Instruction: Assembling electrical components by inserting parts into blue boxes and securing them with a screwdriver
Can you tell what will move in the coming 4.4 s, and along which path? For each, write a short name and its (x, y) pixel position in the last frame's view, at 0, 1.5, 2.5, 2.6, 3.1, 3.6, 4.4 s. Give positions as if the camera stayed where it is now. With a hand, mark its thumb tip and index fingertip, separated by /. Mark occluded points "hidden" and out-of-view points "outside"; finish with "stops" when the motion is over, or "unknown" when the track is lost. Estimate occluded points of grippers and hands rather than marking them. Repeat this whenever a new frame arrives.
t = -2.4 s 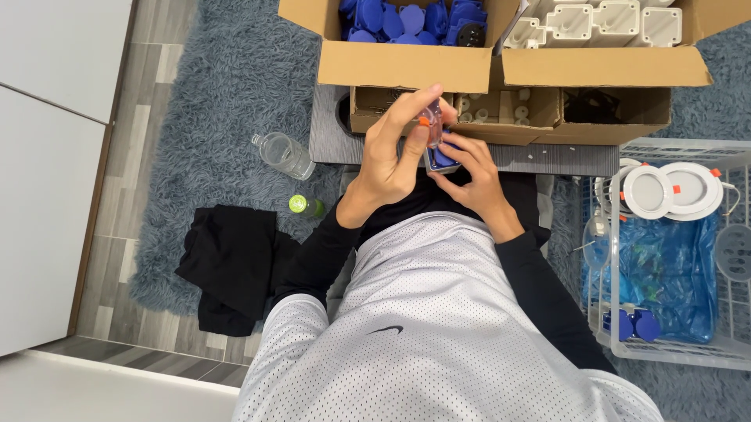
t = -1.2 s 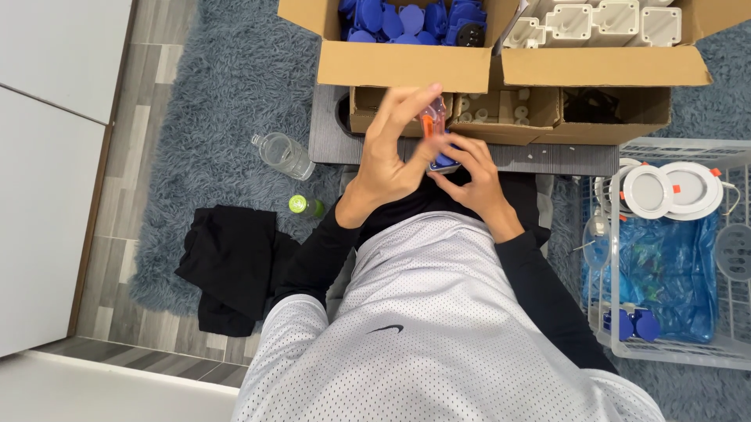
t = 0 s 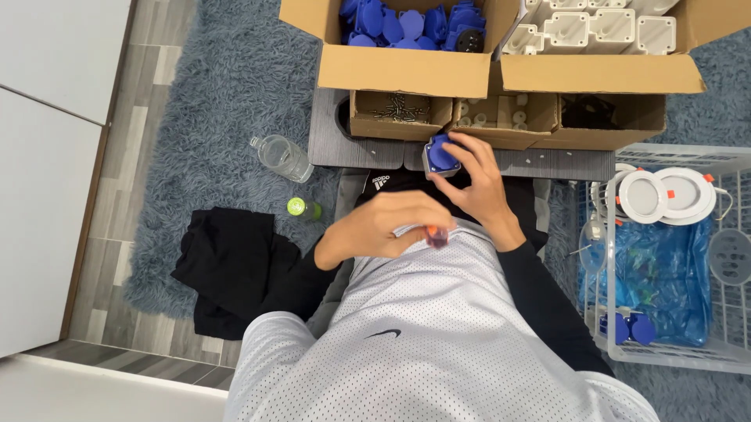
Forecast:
orange-handled screwdriver: (437, 234) (392, 242) stops
assembled blue and white socket: (441, 156) (440, 190) (442, 192) (446, 194) (456, 197) (460, 204) (465, 202)
left hand: (440, 236)/(458, 226) (432, 210)/(428, 160) (437, 218)/(431, 164) (428, 200)/(425, 156) (443, 212)/(445, 167) (439, 192)/(460, 180) (454, 205)/(466, 179)
right hand: (432, 171)/(443, 144) (430, 216)/(443, 166) (436, 219)/(446, 172) (441, 217)/(448, 176) (454, 237)/(470, 165) (462, 222)/(462, 195) (466, 223)/(473, 188)

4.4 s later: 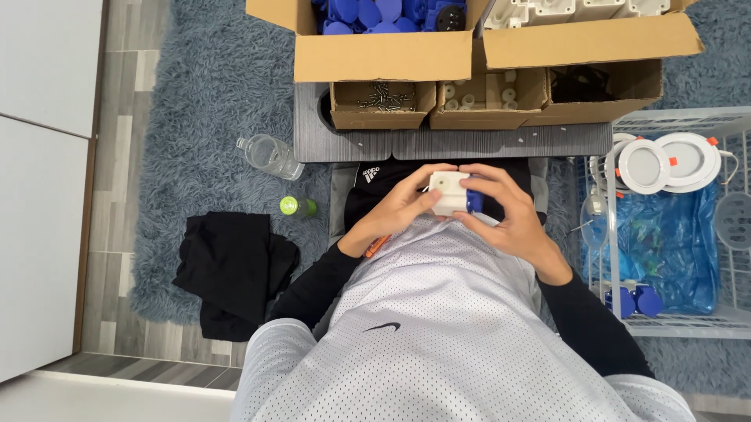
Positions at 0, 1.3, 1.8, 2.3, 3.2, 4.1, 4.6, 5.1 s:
orange-handled screwdriver: (379, 244) (379, 244) (379, 244) (379, 244) (379, 244) (391, 237) (416, 214) (416, 214)
assembled blue and white socket: (454, 193) (452, 193) (462, 191) (393, 169) (686, 223) (667, 299) stops
left hand: (443, 197)/(455, 168) (445, 199)/(450, 165) (449, 201)/(452, 157) (375, 189)/(364, 141) (423, 193)/(420, 175) (417, 204)/(413, 198) (458, 173)/(462, 159) (355, 21)/outside
right hand: (456, 214)/(460, 179) (455, 221)/(467, 165) (463, 207)/(474, 165) (387, 186)/(383, 148) (669, 221)/(688, 204) (630, 224)/(653, 210) (508, 192)/(509, 179) (455, 210)/(452, 206)

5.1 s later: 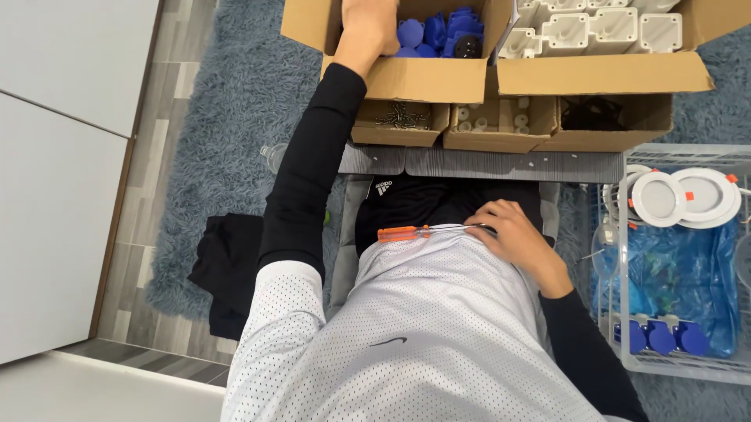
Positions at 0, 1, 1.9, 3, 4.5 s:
blue-lidded socket insert: hidden (387, 90) (428, 176) (439, 166) (442, 162)
black rubber gasket: hidden hidden hidden (509, 157) (443, 158)
left hand: (383, 44)/(396, 18) (396, 67)/(392, 65) (440, 205)/(435, 160) (448, 185)/(442, 151) (432, 165)/(436, 163)
right hand: (468, 231)/(466, 227) (584, 122)/(581, 130) (565, 111)/(574, 101) (523, 158)/(525, 150) (457, 164)/(455, 163)

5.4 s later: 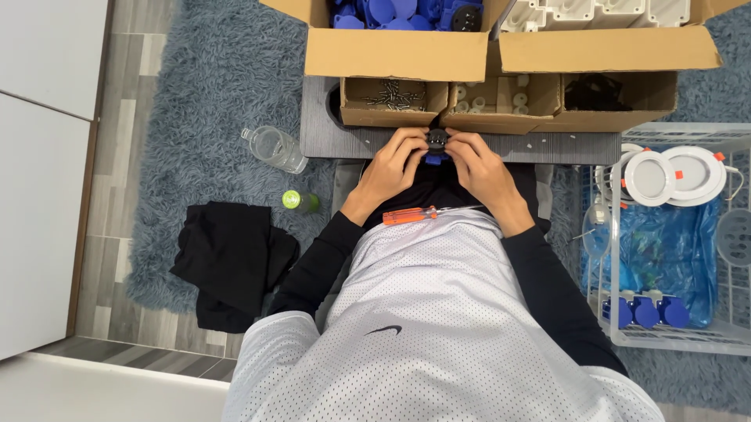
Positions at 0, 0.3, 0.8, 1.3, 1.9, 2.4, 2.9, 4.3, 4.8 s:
blue-lidded socket insert: (435, 145) (436, 145) (436, 145) (434, 146) (431, 148) (431, 166) (420, 163) (445, 182) (444, 180)
black rubber gasket: (435, 141) (436, 142) (436, 143) (434, 144) (431, 146) (432, 166) (423, 163) hidden hidden
left hand: (426, 149)/(427, 147) (424, 149)/(425, 149) (426, 157)/(425, 154) (443, 168)/(419, 130) (442, 171)/(418, 130) (442, 191)/(416, 145) (426, 188)/(415, 141) (443, 202)/(449, 165) (447, 204)/(447, 162)

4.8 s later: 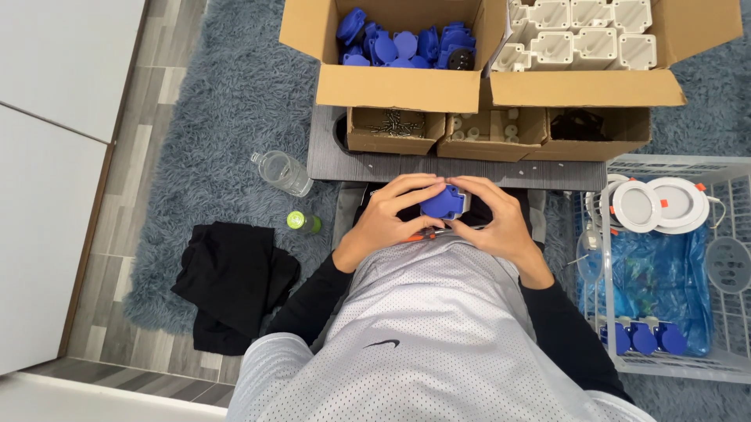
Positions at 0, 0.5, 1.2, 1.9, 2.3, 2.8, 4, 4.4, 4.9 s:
blue-lidded socket insert: (442, 203) (439, 204) (409, 197) (400, 196) (401, 194) (402, 190) (408, 189) (419, 199) (432, 208)
white socket housing: (464, 203) (461, 204) (431, 189) (422, 188) (424, 190) (425, 188) (425, 178) (425, 185) (434, 191)
left hand: (445, 225)/(444, 186) (439, 219)/(437, 176) (420, 195)/(420, 170) (412, 186)/(413, 171) (414, 188)/(415, 173) (417, 186)/(418, 172) (427, 186)/(423, 164) (444, 211)/(431, 178) (454, 216)/(438, 178)
right hand: (449, 218)/(450, 181) (446, 221)/(447, 184) (472, 136)/(484, 126) (467, 118)/(484, 121) (477, 132)/(489, 128) (474, 141)/(480, 123) (444, 192)/(439, 185) (447, 196)/(447, 190) (460, 186)/(452, 193)

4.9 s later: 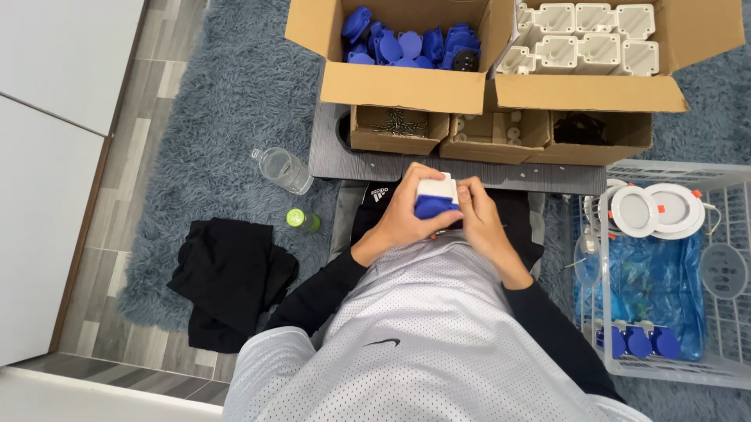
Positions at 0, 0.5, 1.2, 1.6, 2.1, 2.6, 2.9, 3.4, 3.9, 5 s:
orange-handled screwdriver: (432, 236) (432, 236) (419, 233) (434, 227) (525, 153) (454, 116) (466, 115) (511, 115) stops
blue-lidded socket insert: (435, 207) (425, 175) (431, 169) (430, 166) (432, 167) stops
white socket housing: (438, 190) (421, 180) (424, 178) (423, 176) (426, 176) stops
small metal screw: hidden hidden hidden hidden hidden hidden hidden (409, 117) (407, 117) (455, 155)
left hand: (457, 215)/(442, 177) (439, 196)/(427, 153) (442, 186)/(427, 152) (442, 186)/(425, 153) (436, 186)/(429, 150) (443, 186)/(433, 149) (442, 180)/(426, 145) (412, 123)/(409, 110) (405, 121)/(408, 115) (445, 190)/(438, 153)
right hand: (463, 186)/(454, 193) (452, 233)/(449, 230) (411, 242)/(411, 232) (431, 242)/(432, 229) (548, 149)/(606, 126) (457, 121)/(472, 101) (469, 121)/(486, 102) (546, 108)/(585, 106) (552, 109)/(590, 105) (533, 101)/(572, 69)

